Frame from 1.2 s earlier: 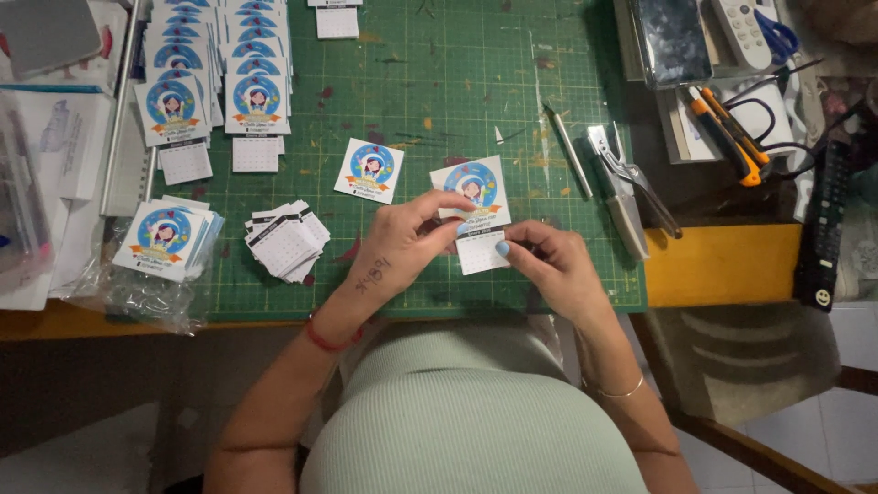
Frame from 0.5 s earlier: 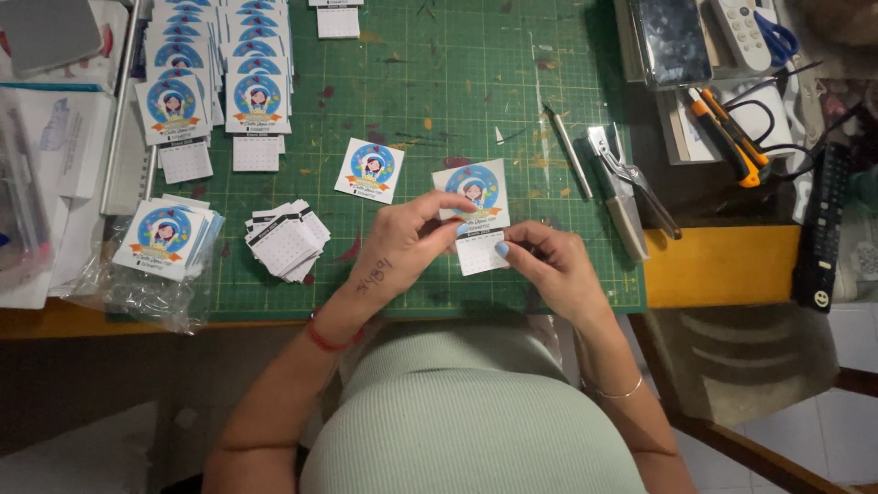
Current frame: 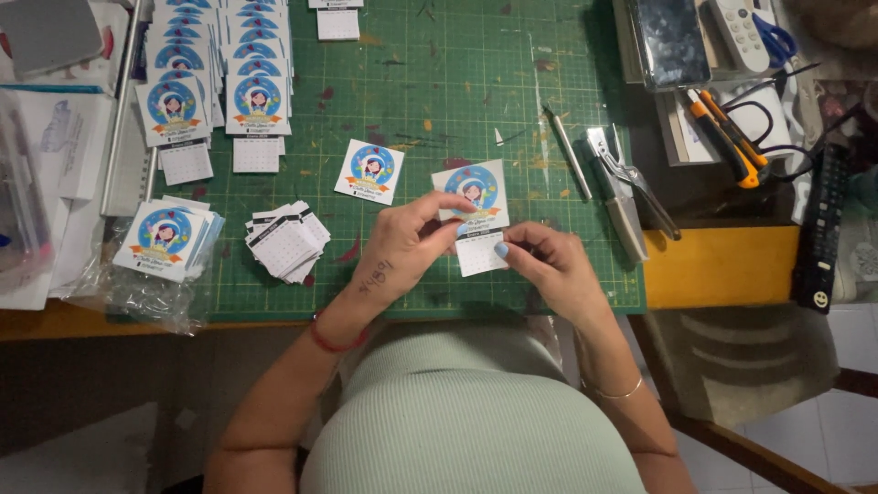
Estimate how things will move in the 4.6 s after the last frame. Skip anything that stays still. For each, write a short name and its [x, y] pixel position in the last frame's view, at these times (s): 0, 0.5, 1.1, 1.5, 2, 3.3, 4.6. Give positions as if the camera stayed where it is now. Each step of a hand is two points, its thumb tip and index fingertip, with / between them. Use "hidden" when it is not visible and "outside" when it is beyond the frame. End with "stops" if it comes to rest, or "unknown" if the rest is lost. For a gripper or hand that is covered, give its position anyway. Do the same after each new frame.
illustrated card with mini calendar pad: [476, 211] [480, 218] [489, 216] [487, 215] [460, 176] [459, 138] [489, 159]
metal plier stapler: [624, 193] [624, 193] [624, 193] [624, 193] [620, 181] [523, 251] [518, 226]
left hand: [460, 224]/[475, 202] [463, 228]/[481, 204] [464, 219]/[457, 205] [476, 227]/[466, 249] [443, 197]/[432, 230] [448, 162]/[446, 193] [477, 179]/[452, 214]
right hand: [496, 247]/[490, 249] [494, 237]/[488, 234] [498, 228]/[499, 238] [501, 227]/[497, 229] [609, 209]/[647, 171] [510, 288]/[499, 247] [498, 264]/[500, 259]

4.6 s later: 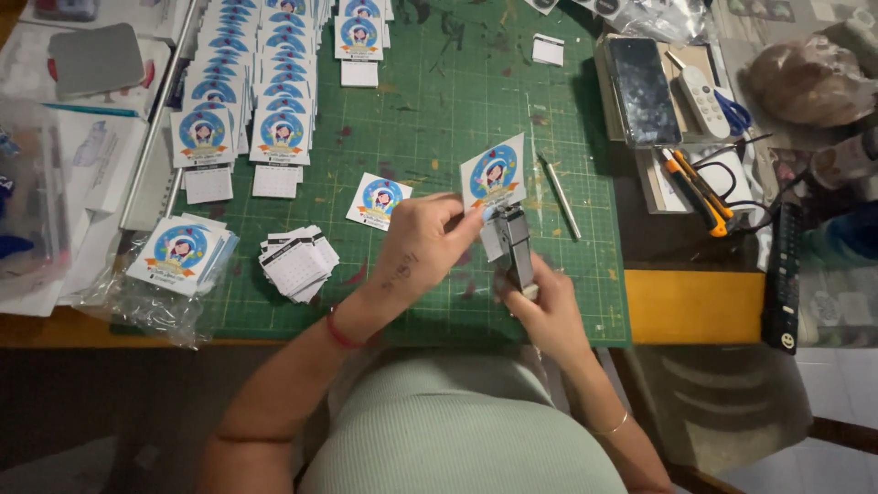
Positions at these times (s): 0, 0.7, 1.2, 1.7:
illustrated card with mini calendar pad: [497, 195] [517, 174] [506, 151] [380, 61]
metal plier stapler: [520, 255] [528, 235] [538, 224] [580, 249]
left hand: [486, 211]/[461, 241] [559, 261]/[550, 230] [505, 188]/[497, 135] [370, 56]/[370, 11]
right hand: [499, 291]/[501, 286] [514, 266]/[506, 255] [520, 253]/[523, 243] [549, 278]/[557, 267]

